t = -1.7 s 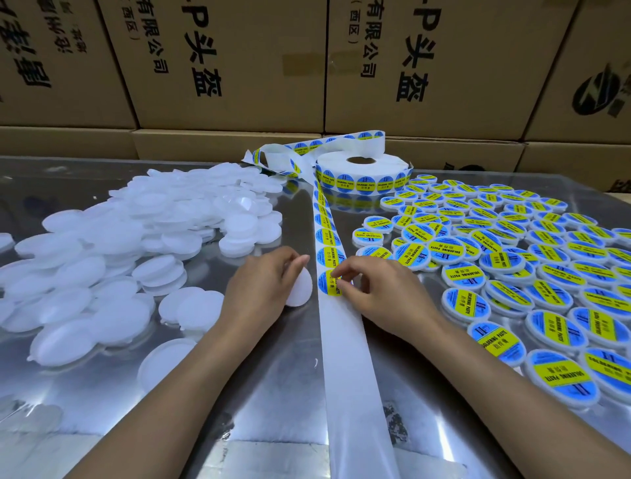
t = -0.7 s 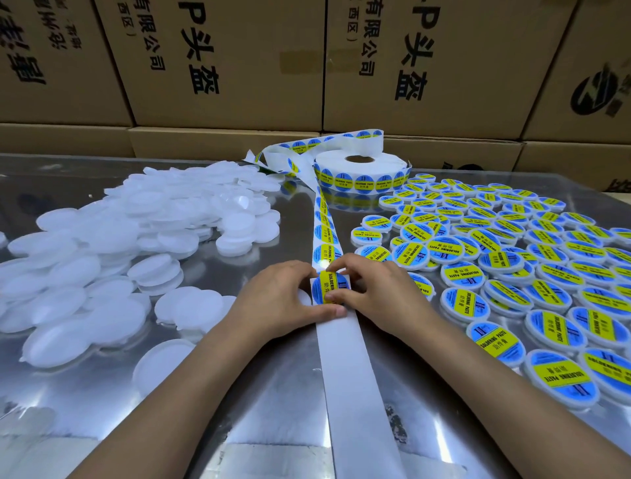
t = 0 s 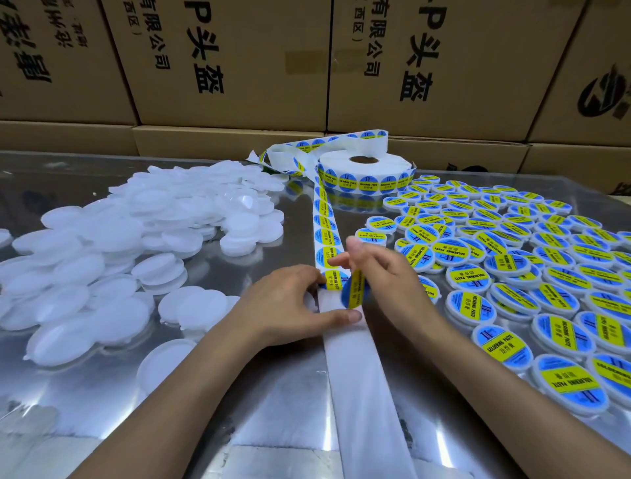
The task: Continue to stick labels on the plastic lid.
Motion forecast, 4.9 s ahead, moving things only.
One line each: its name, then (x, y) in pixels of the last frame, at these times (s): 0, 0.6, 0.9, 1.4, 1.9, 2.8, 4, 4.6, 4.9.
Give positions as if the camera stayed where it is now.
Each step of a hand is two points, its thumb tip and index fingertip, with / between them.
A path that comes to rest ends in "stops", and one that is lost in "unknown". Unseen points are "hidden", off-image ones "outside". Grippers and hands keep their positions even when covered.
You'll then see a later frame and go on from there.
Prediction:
round white plastic lid: (305, 298) (305, 298) (298, 284) (317, 260) (339, 269) (336, 268) (352, 258) (377, 257) (377, 257)
round blue and yellow label: (355, 289) (343, 255) (340, 262) (351, 243) (340, 267) (336, 268) (352, 257) (377, 256) (377, 256)
left hand: (358, 312)/(330, 291) (329, 310)/(290, 264) (317, 293)/(299, 254) (338, 281)/(320, 217) (363, 292)/(328, 201) (365, 292)/(319, 198) (345, 271)/(346, 264) (303, 303)/(286, 270) (278, 310)/(269, 278)
right hand: (347, 235)/(330, 266) (366, 229)/(347, 241) (356, 231)/(344, 249) (369, 236)/(356, 234) (347, 251)/(345, 259) (333, 259)/(357, 202) (355, 244)/(361, 265) (393, 242)/(429, 225) (347, 274)/(343, 256)

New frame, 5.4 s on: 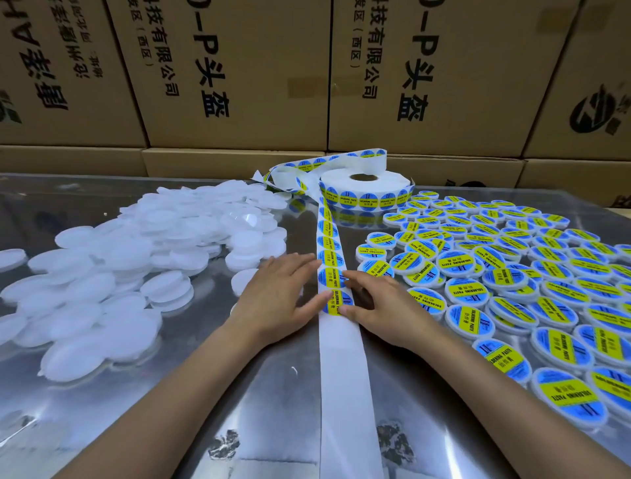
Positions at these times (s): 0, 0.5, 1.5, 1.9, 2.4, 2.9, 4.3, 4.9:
strip of backing paper with round labels: (338, 323) (345, 335) (343, 311) stops
round white plastic lid: hidden (274, 279) (287, 284) (290, 273) (335, 279) (339, 281) (355, 280) (348, 277)
round blue and yellow label: (336, 302) (341, 313) (347, 278) (344, 268) (341, 278) (340, 280) (356, 279) (348, 276)
left hand: (329, 291)/(323, 257) (350, 329)/(346, 293) (310, 284)/(291, 257) (312, 287)/(297, 237) (357, 307)/(331, 218) (361, 310)/(332, 216) (371, 301)/(340, 216) (370, 304)/(327, 218)
right hand: (337, 304)/(339, 264) (338, 315)/(333, 290) (365, 253)/(349, 267) (359, 261)/(350, 265) (348, 267)/(341, 275) (347, 269)/(346, 278) (334, 262)/(329, 291) (353, 249)/(331, 288)

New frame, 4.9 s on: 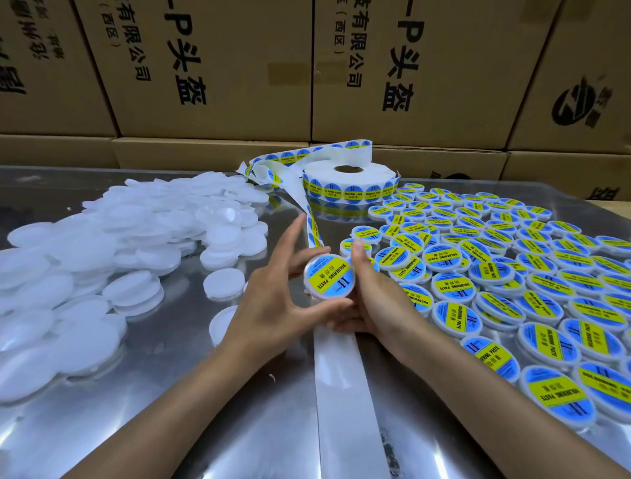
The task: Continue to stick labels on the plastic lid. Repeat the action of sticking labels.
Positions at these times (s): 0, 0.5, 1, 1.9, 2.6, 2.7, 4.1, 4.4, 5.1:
strip of backing paper with round labels: (334, 334) (334, 334) (328, 311) (327, 338) (328, 347) (328, 348) (321, 336) stops
round white plastic lid: (329, 277) (380, 257) (387, 258) stops
round white plastic lid: (263, 288) (270, 288) (287, 299) hidden hidden hidden (309, 284) (315, 287) (317, 287)
round blue and yellow label: (329, 276) (380, 256) (387, 257) stops
round blue and yellow label: (321, 289) (321, 289) (321, 289) (324, 313) (324, 322) (326, 319) (322, 278) (319, 286) (318, 286)
left hand: (353, 305)/(307, 212) (297, 290)/(270, 265) (325, 305)/(316, 258) (328, 324)/(321, 288) (336, 340)/(327, 294) (337, 340)/(329, 295) (329, 310)/(314, 258) (332, 315)/(318, 263) (337, 313)/(317, 263)
right hand: (336, 245)/(312, 288) (374, 259)/(382, 260) (337, 283)/(331, 262) (314, 306)/(317, 270) (313, 313)/(324, 310) (310, 303)/(332, 309) (335, 266)/(328, 270) (329, 272)/(322, 276) (323, 273)/(327, 274)

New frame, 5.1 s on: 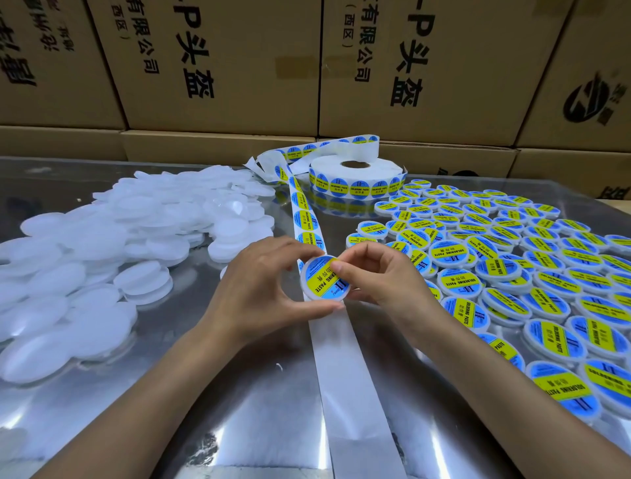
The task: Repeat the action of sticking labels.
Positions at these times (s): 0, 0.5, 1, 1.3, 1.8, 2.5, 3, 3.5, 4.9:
round white plastic lid: (325, 279) (334, 278) (339, 279) (340, 281) (398, 250) (388, 246) stops
round white plastic lid: hidden hidden (229, 316) (229, 316) (229, 316) hidden hidden (283, 277) hidden
round blue and yellow label: (326, 278) (335, 276) (339, 279) (341, 280) (398, 249) (388, 244) stops
round blue and yellow label: hidden hidden hidden hidden (321, 289) (321, 289) (321, 289) (321, 300) (353, 312)
left hand: (345, 305)/(325, 256) (347, 306)/(332, 259) (358, 303)/(342, 255) (358, 307)/(340, 256) (345, 312)/(329, 247) (302, 305)/(299, 287) (297, 263)/(324, 253) (252, 270)/(269, 242) (331, 337)/(325, 274)
right hand: (331, 266)/(335, 267) (306, 288)/(312, 281) (329, 244)/(319, 302) (354, 233)/(330, 294) (382, 247)/(386, 262) (344, 276)/(337, 269) (335, 290)/(327, 279) (323, 296)/(316, 269) (327, 258)/(324, 288)

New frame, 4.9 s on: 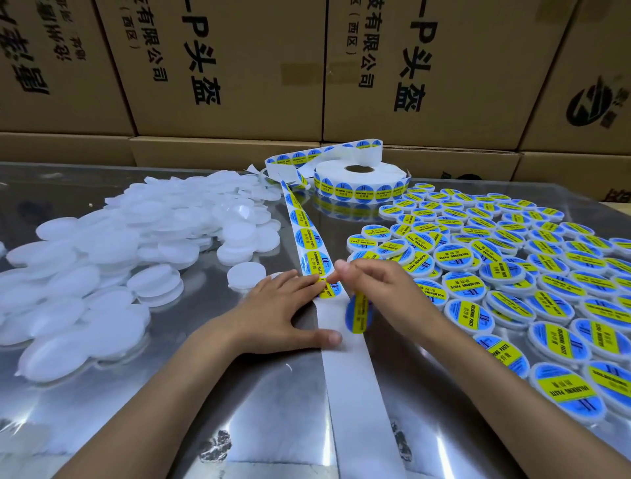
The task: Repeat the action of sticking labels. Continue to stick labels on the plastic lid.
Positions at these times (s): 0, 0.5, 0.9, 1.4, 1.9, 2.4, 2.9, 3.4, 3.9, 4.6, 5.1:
strip of backing paper with round labels: (335, 321) (325, 328) (325, 328) (325, 328) (325, 328) (325, 328) (325, 328) (325, 328) (325, 328) (323, 321) (338, 360)
round white plastic lid: hidden (289, 288) (282, 267) (329, 266) (337, 272) (341, 273) (339, 267) (353, 271) (357, 272) (399, 263) hidden
round blue and yellow label: (360, 313) (339, 273) (345, 263) (343, 266) (340, 271) (342, 272) (339, 266) (353, 269) (356, 271) (398, 261) hidden
round blue and yellow label: (326, 288) (326, 288) (326, 288) (326, 288) (326, 288) (326, 288) (326, 288) hidden hidden (316, 297) (331, 337)
left hand: (338, 338)/(332, 276) (310, 293)/(306, 262) (300, 280)/(277, 240) (339, 292)/(325, 225) (350, 300)/(336, 225) (357, 301)/(337, 223) (359, 292)/(332, 219) (359, 296)/(344, 222) (373, 300)/(347, 220) (341, 318)/(332, 279) (345, 305)/(342, 286)
right hand: (334, 261)/(332, 291) (352, 248)/(342, 259) (359, 256)/(350, 257) (356, 257)/(344, 257) (349, 260)/(342, 264) (345, 259)/(344, 264) (344, 254)/(348, 241) (318, 273)/(317, 280) (364, 240)/(331, 266) (380, 257)/(397, 244) (381, 269)/(373, 259)

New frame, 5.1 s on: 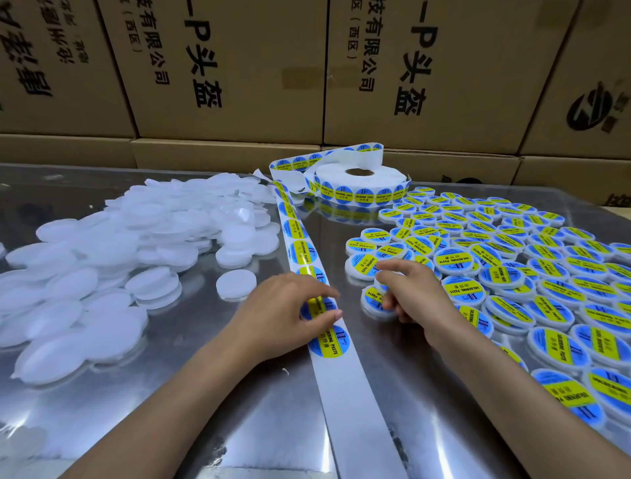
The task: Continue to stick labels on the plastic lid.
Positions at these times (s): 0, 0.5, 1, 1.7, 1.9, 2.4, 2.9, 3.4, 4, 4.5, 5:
strip of backing paper with round labels: (335, 365) (332, 373) (322, 363) (330, 340) (330, 340) (330, 333) (338, 341) (330, 327) stops
round white plastic lid: (237, 284) (237, 284) (269, 290) hidden hidden hidden hidden hidden (278, 287) (320, 280) (328, 287)
round blue and yellow label: (328, 342) (327, 347) (315, 337) (331, 316) (334, 313) (330, 308) (336, 319) (365, 300) (345, 269) (333, 276) (331, 283)
left hand: (343, 309)/(341, 290) (309, 290)/(319, 262) (293, 284)/(279, 269) (326, 306)/(331, 292) (330, 304)/(340, 289) (323, 298)/(328, 294) (339, 298)/(342, 307) (332, 299)/(329, 300) (296, 300)/(269, 277) (337, 302)/(323, 258) (352, 305)/(329, 264)
right hand: (380, 273)/(372, 262) (328, 305)/(323, 297) (311, 337)/(307, 294) (323, 311)/(325, 294) (322, 312)/(327, 295) (331, 296)/(333, 289) (330, 293)/(338, 298) (358, 238)/(338, 273) (353, 255)/(350, 262) (346, 264)/(335, 271) (338, 271)/(334, 278)

